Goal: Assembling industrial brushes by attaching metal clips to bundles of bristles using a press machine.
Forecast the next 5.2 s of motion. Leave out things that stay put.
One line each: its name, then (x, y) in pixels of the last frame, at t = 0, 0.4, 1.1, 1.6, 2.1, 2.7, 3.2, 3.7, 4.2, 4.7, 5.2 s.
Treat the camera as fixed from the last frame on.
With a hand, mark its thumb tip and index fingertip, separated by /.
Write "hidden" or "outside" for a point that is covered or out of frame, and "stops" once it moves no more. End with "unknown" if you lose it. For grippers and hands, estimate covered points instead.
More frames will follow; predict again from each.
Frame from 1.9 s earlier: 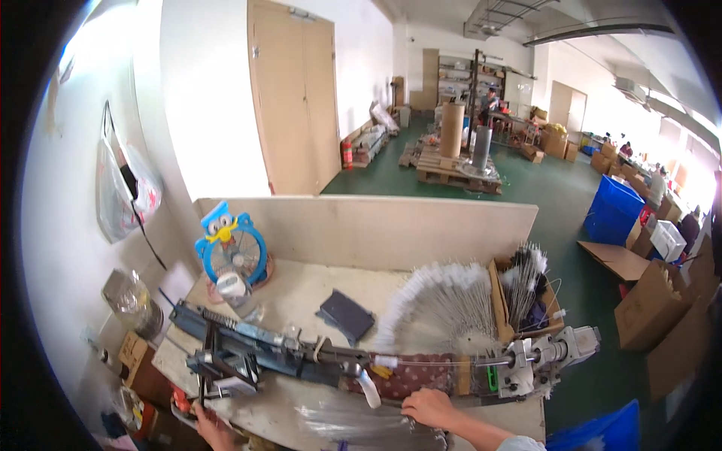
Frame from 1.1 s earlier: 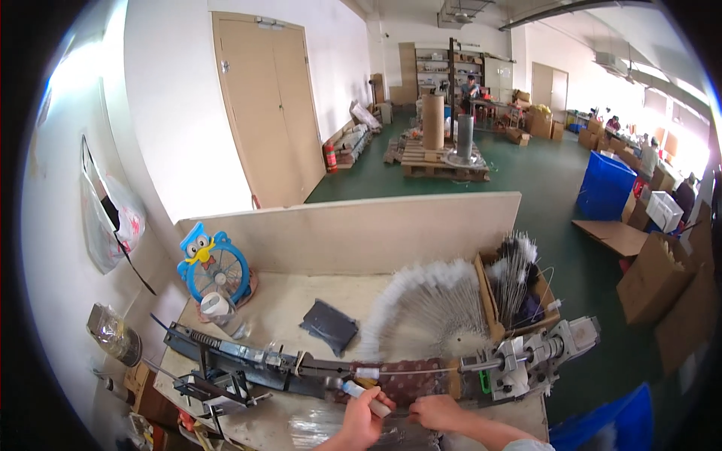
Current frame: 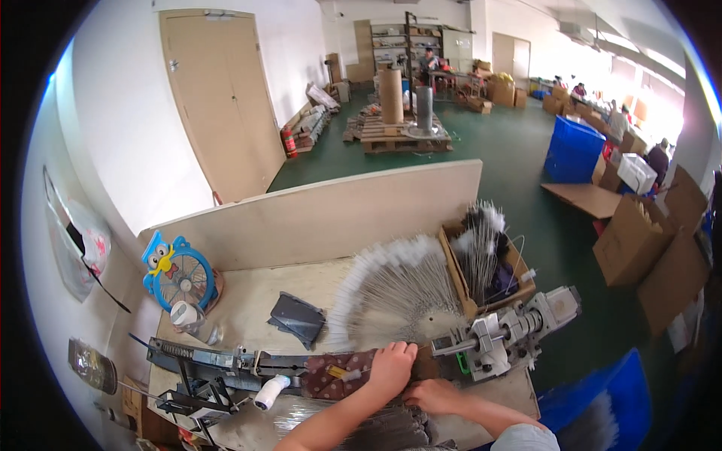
white-wrapped clamp lever handle: (271, 392) (271, 392) (271, 392) (271, 392) (271, 392) (323, 394) (316, 389) stops
small brass-yellow bristle clip: (337, 373) (337, 373) (337, 373) (337, 373) (337, 373) (337, 373) (337, 373) (337, 373) (337, 373) (352, 381) (365, 356)
metal wire brush stem: hidden hidden (452, 309) (368, 348) (376, 358) (377, 361) (365, 362) stops
left hand: (409, 360)/(410, 354) (401, 352)/(403, 349) (352, 412)/(351, 405) (342, 411)/(342, 404) (303, 402)/(309, 400) (330, 390)/(332, 395) (344, 395)/(336, 392) (257, 418)/(255, 416) (245, 406)/(253, 407) (247, 409)/(251, 410) (346, 377)/(354, 376)
right hand: (407, 405)/(405, 402) (416, 405)/(411, 402) (467, 333)/(464, 329) (422, 358)/(422, 353) (320, 371)/(324, 366) (330, 373)/(322, 366) (382, 322)/(378, 317) (380, 309)/(380, 308) (355, 355)/(356, 349) (357, 384)/(366, 374) (380, 355)/(376, 346)

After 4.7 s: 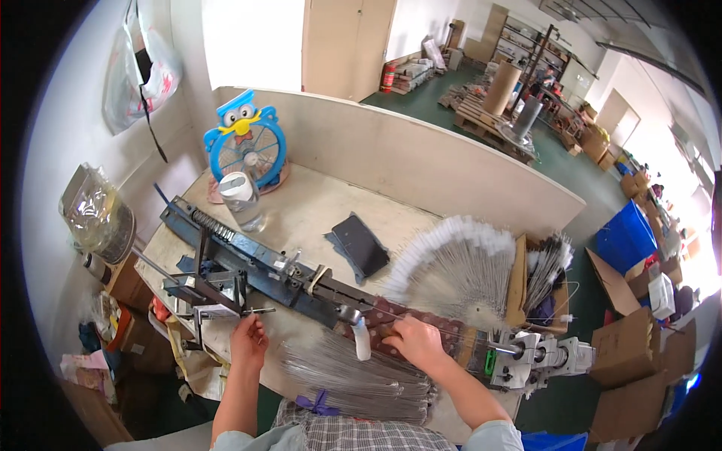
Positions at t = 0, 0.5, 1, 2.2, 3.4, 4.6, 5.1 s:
small brass-yellow bristle clip: (389, 334) (429, 317) (434, 338) (393, 314) stops
small tuft of white bristles: hidden (410, 323) (411, 316) (393, 309) stops
left hand: (250, 315)/(253, 318) (393, 329)/(398, 330) (398, 321)/(402, 325) (365, 312)/(380, 310) (380, 316)/(383, 311) stops
right hand: (386, 338)/(398, 332) (435, 321)/(434, 311) (441, 339)/(439, 331) (389, 319)/(393, 303) (400, 323)/(403, 307) stops

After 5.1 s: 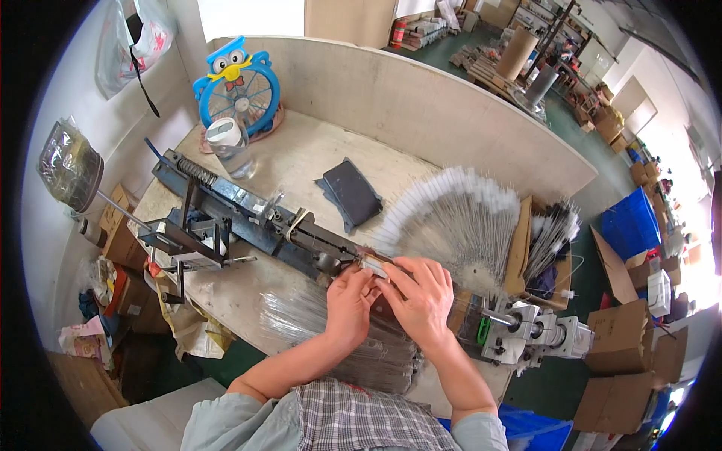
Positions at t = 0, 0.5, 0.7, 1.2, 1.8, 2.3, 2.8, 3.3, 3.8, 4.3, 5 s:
white-wrapped clamp lever handle: hidden hidden hidden (355, 295) (355, 295) (353, 299) (306, 270) (306, 270) (306, 270) (354, 294) (343, 292)
small brass-yellow bristle clip: (376, 265) (374, 270) (372, 270) (374, 275) (374, 275) (374, 275) (374, 275) (374, 275) hidden hidden (364, 283)
metal wire brush stem: hidden hidden hidden hidden hidden hidden (564, 239) (412, 282) (431, 292) (432, 288) (411, 282)
left hand: (366, 270)/(368, 266) (331, 263)/(368, 264) (336, 263)/(368, 263) (208, 283)/(221, 283) (217, 290)/(228, 287) (356, 271)/(367, 289) (406, 344)/(407, 354) (434, 263)/(441, 251) (307, 292)/(315, 296) (353, 294)/(343, 298) (295, 271)/(291, 267)
right hand: (386, 282)/(389, 267) (400, 290)/(401, 281) (403, 290)/(405, 279) (411, 336)/(411, 328) (420, 337)/(421, 335) (425, 344)/(422, 333) (532, 314)/(531, 304) (465, 306)/(466, 304) (357, 268)/(365, 266) (365, 264)/(369, 262) (373, 290)/(370, 281)

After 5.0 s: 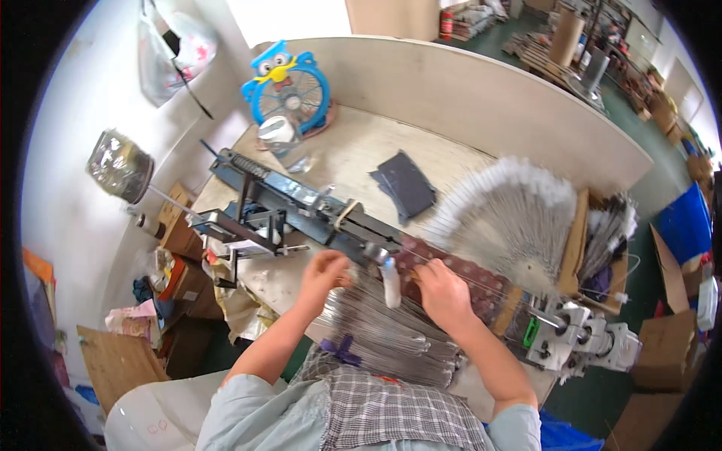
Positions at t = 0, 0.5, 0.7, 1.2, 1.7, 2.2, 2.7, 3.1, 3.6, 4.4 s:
small brass-yellow bristle clip: (414, 274) (421, 294) (441, 290) (468, 277) (435, 244) (430, 261) (419, 253) (424, 257) stops
small tuft of white bristles: hidden hidden (315, 261) (451, 270) (422, 252) (412, 254) (410, 250) (416, 258) stops
left hand: (345, 260)/(342, 257) (287, 254)/(293, 258) (315, 266)/(319, 273) (444, 278)/(450, 281) (416, 261)/(423, 266) (400, 250)/(426, 259) (407, 257)/(417, 257) (417, 263)/(418, 259) (409, 258)/(417, 255) (403, 257)/(418, 256)
right hand: (422, 281)/(419, 272) (424, 296)/(429, 291) (447, 293)/(449, 285) (481, 283)/(481, 274) (449, 254)/(453, 246) (429, 262)/(433, 256) (425, 269)/(425, 251) (435, 275)/(435, 259) (432, 273)/(433, 256) (421, 270)/(422, 251)

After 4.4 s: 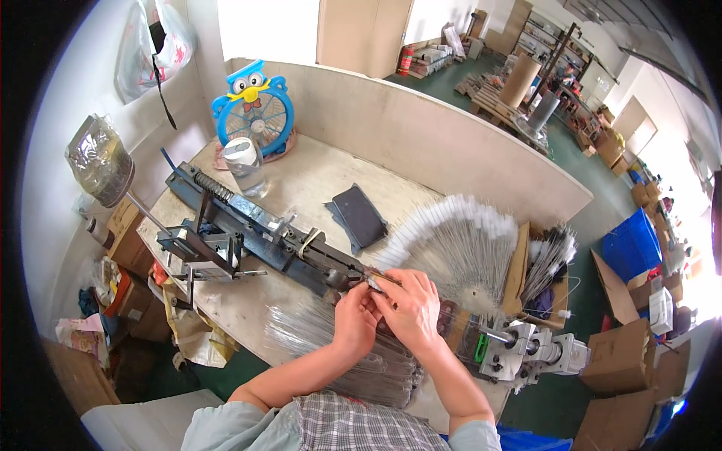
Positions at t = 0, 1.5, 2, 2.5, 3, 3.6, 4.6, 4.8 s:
white-wrapped clamp lever handle: (355, 305) (355, 305) (355, 305) (355, 305) (328, 281) (364, 306) stops
small brass-yellow bristle clip: (377, 281) (371, 297) stops
metal wire brush stem: (418, 303) (418, 303) (418, 303) (418, 303) (418, 303) (456, 321) hidden hidden
metal wire brush stem: hidden hidden hidden hidden hidden (458, 271) (432, 289) (415, 289)
small tuft of white bristles: (375, 283) (392, 285) (392, 285) (392, 285) (392, 285) hidden hidden hidden
black metal bristle feeder lever: (191, 289) (191, 289) (166, 274) (190, 288) stops
left hand: (361, 285)/(374, 284) (359, 305)/(365, 295) (153, 278)/(163, 281) (275, 306)/(283, 300) (319, 270)/(328, 287) (447, 329)/(447, 322) (367, 340)/(370, 335) (378, 332)/(385, 335)
right hand: (379, 296)/(380, 279) (414, 326)/(416, 315) (410, 361)/(411, 359) (429, 354)/(428, 349) (435, 361)/(433, 350) (488, 317)/(487, 307) (470, 310)/(472, 306) (468, 322)/(470, 317)

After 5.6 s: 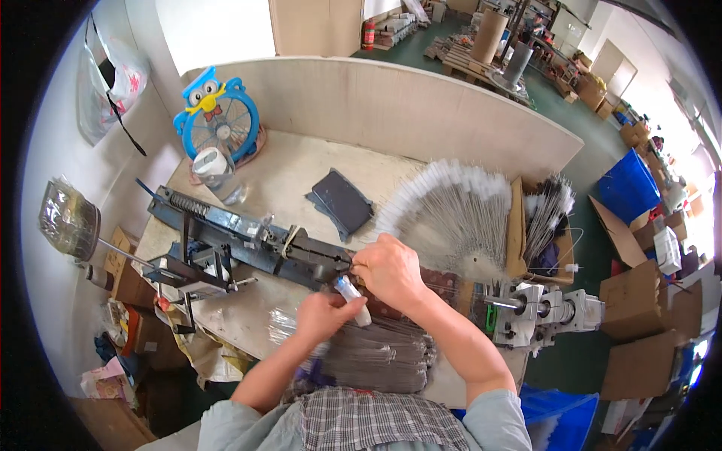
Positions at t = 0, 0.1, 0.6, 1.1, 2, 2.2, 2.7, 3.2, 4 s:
small brass-yellow bristle clip: (363, 281) (362, 281) (357, 280) (370, 288) (417, 281) (422, 291) (371, 260) (377, 273) (377, 269)
metal wire brush stem: (426, 281) (429, 280) (409, 279) (409, 279) (409, 279) (409, 279) hidden hidden hidden
small tuft of white bristles: hidden hidden hidden hidden (403, 277) (414, 275) (371, 267) stops
left hand: (363, 302)/(344, 312) (364, 300)/(344, 310) (357, 303)/(351, 303) (233, 286)/(245, 291) (399, 285)/(406, 286) (407, 285)/(414, 285) (368, 276)/(374, 279) (352, 266)/(377, 278) (369, 274)/(371, 269)
right hand: (356, 270)/(360, 269) (358, 267)/(362, 267) (372, 294)/(369, 278) (375, 296)/(377, 289) (431, 286)/(433, 277) (434, 296)/(436, 285) (387, 261)/(392, 255) (380, 270)/(385, 267) (392, 283)/(388, 268)

